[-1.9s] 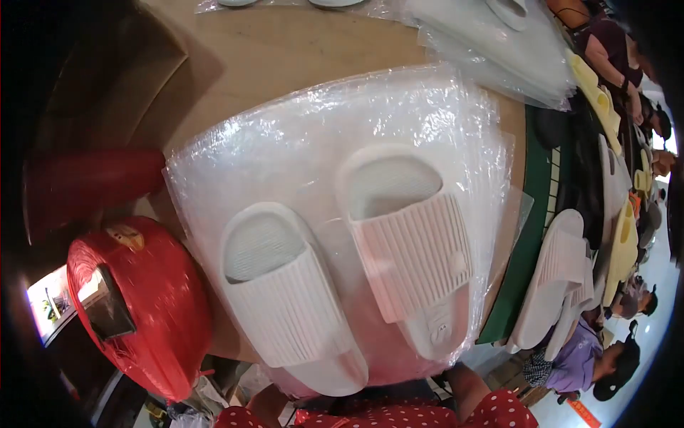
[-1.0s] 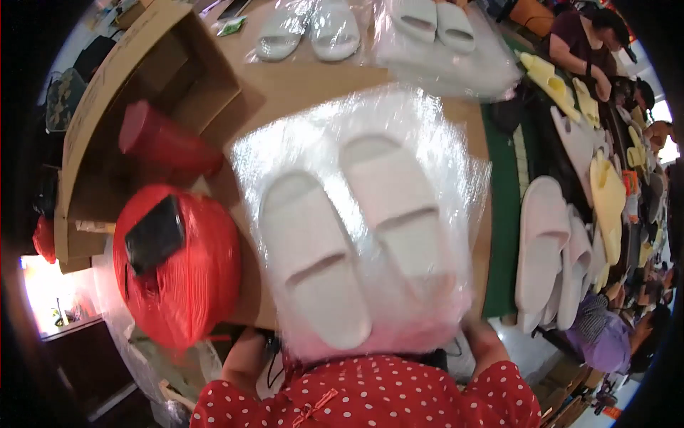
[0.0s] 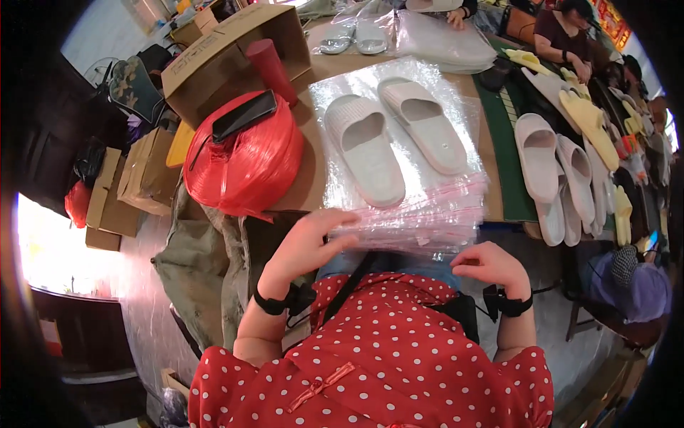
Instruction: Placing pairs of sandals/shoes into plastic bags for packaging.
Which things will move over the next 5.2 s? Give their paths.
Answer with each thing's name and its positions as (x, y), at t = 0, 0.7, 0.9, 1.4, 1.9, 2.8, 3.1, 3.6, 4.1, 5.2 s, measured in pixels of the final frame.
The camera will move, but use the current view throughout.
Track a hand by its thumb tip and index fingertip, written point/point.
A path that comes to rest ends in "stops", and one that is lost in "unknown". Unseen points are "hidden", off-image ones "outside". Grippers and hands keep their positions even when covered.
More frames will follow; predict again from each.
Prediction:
pair of pale gray slides: (393, 137) (395, 141) (406, 146) (404, 146) (412, 137) (426, 157) (405, 171) (405, 171) (405, 171) (420, 158)
left hand: (354, 241)/(356, 221) (360, 175)/(337, 147) (361, 177)/(343, 146) (361, 179)/(345, 148) (365, 178)/(349, 152) (213, 205)/(193, 205) (269, 261)/(246, 240) (275, 244)/(261, 221) (299, 242)/(294, 227) (387, 184)/(369, 147)
right hand: (457, 275)/(456, 266) (431, 165)/(454, 153) (450, 176)/(470, 164) (389, 136)/(420, 123) (403, 132)/(419, 126) (436, 156)/(448, 161) (411, 172)/(420, 146) (248, 205)/(216, 191) (235, 201)/(213, 182) (411, 151)/(431, 151)

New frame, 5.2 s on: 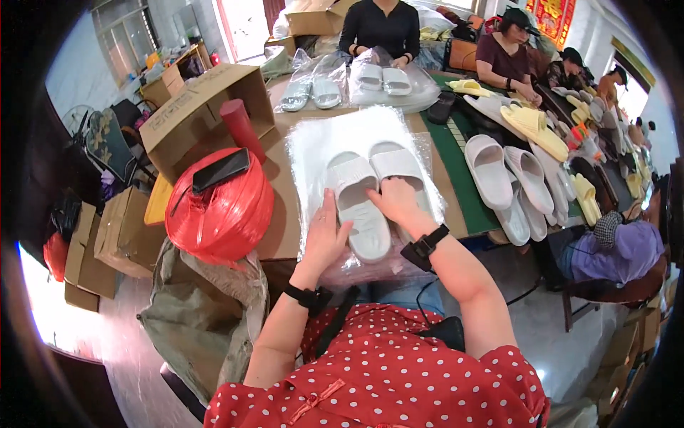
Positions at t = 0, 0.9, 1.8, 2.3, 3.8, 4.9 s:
pair of pale gray slides: (377, 196) (487, 222) (447, 251) (413, 247) (356, 188) (356, 188)
clear plastic bag: (358, 160) (366, 188) (357, 182) (369, 185) (361, 187) (360, 191)
left hand: (351, 223)/(331, 192) (358, 239)/(357, 221) (358, 209)/(358, 203) (378, 223)/(391, 207) (310, 237)/(310, 205) (289, 225)/(288, 205)
right hand: (368, 190)/(386, 189) (498, 232)/(497, 226) (465, 261)/(462, 242) (408, 242)/(417, 243) (374, 235)/(372, 212) (438, 221)/(433, 207)

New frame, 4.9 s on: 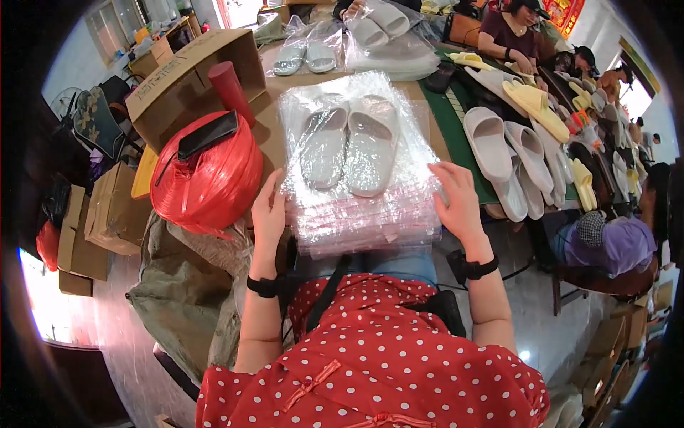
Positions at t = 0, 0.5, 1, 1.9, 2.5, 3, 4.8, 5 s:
pair of pale gray slides: (347, 144) (347, 144) (364, 160) (348, 143) (120, 255) (204, 290) hidden hidden
clear plastic bag: (355, 157) (359, 162) (362, 156) (359, 141) (124, 252) (209, 290) hidden hidden
left hand: (280, 192)/(279, 171) (301, 229)/(304, 204) (306, 201)/(310, 205) (339, 218)/(341, 196) (158, 281)/(143, 278) (199, 275)/(195, 275) outside outside
right hand: (437, 192)/(432, 176) (432, 187)/(431, 186) (433, 173)/(434, 178) (387, 199)/(404, 169) (400, 199)/(400, 188) (420, 196)/(418, 194) (264, 254)/(254, 228) (284, 279)/(274, 265)

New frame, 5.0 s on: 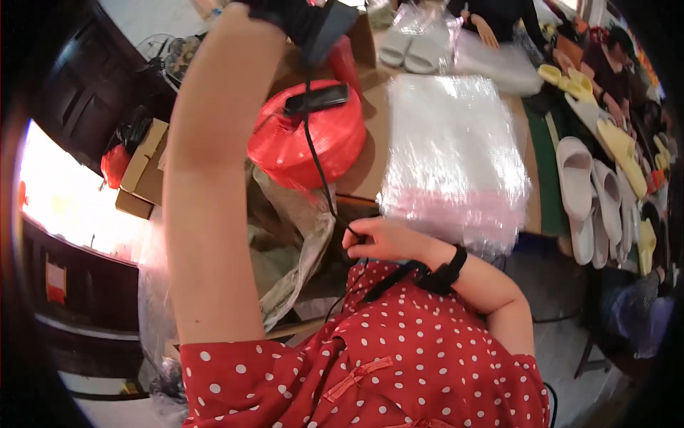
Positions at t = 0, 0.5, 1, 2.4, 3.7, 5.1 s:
pair of pale gray slides: (589, 186) (589, 186) (589, 186) (505, 100) (456, 147) (569, 220)
left hand: outside outside (403, 34)/(404, 24) (423, 191)/(423, 164) (429, 197)/(430, 173) (435, 208)/(440, 178)
right hand: (350, 259)/(343, 243) (337, 176)/(346, 151) (373, 161)/(368, 170) (559, 160)/(568, 138) (454, 148)/(475, 148) (569, 235)/(566, 224)

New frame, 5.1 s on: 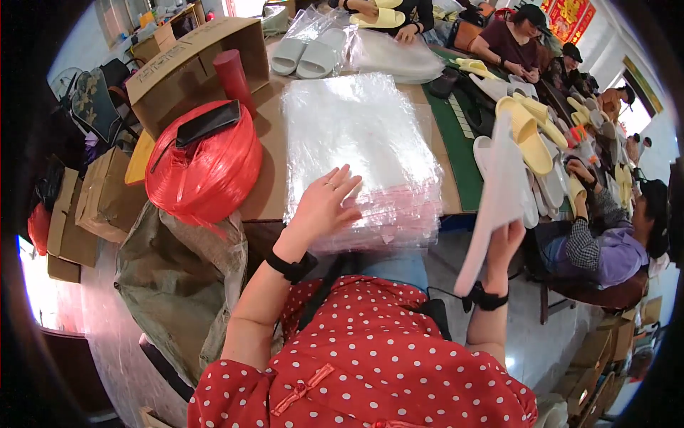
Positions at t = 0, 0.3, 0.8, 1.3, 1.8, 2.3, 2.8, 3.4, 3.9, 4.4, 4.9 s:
pair of pale gray slides: (498, 198) (504, 217) (404, 242) (418, 229) (391, 174) (358, 124) (358, 147) (358, 147) (358, 147) (366, 154) (365, 162)
left hand: (357, 209)/(358, 179) (356, 198)/(356, 185) (366, 164)/(363, 164) (379, 177)/(388, 168) (394, 198)/(409, 182) (366, 208)/(383, 194) (301, 156)/(286, 170) (304, 205)/(297, 196) (318, 202)/(315, 206) (298, 194)/(302, 188) (319, 199)/(307, 202)
right hand: (501, 211)/(496, 202) (498, 232)/(499, 219) (426, 260)/(420, 242) (424, 242)/(429, 234) (394, 187)/(397, 183) (349, 134)/(356, 126) (429, 188)/(428, 188) (428, 189)/(425, 184) (418, 209)/(417, 206) (441, 189)/(437, 185) (414, 190)/(414, 177)

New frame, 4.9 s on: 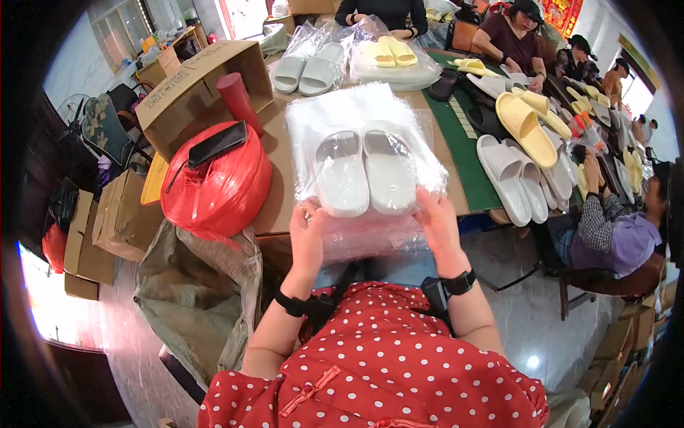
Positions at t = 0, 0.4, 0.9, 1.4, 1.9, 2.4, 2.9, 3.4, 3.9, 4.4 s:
pair of pale gray slides: (366, 171) (366, 143) (253, 158) (191, 298) hidden hidden hidden hidden hidden hidden
clear plastic bag: (368, 167) (366, 143) (256, 157) (194, 298) hidden hidden hidden hidden hidden hidden
pair of yellow slides: hidden hidden hidden hidden (526, 161) (526, 161) (506, 166) (407, 148) (386, 172) (484, 185)
left hand: (325, 210)/(314, 214) (337, 216)/(335, 197) (247, 235)/(233, 210) (177, 316)/(178, 314) (224, 248)/(204, 215) (368, 213)/(358, 184) (367, 218)/(360, 190) (367, 214)/(360, 187) (369, 217)/(362, 190) (353, 208)/(357, 191)
right hand: (417, 194)/(417, 182) (405, 206)/(416, 182) (364, 240)/(368, 205) (389, 203)/(398, 177) (393, 202)/(403, 179) (495, 173)/(509, 161) (489, 167)/(495, 162) (408, 150)/(418, 143) (387, 167)/(395, 166) (487, 188)/(485, 179)

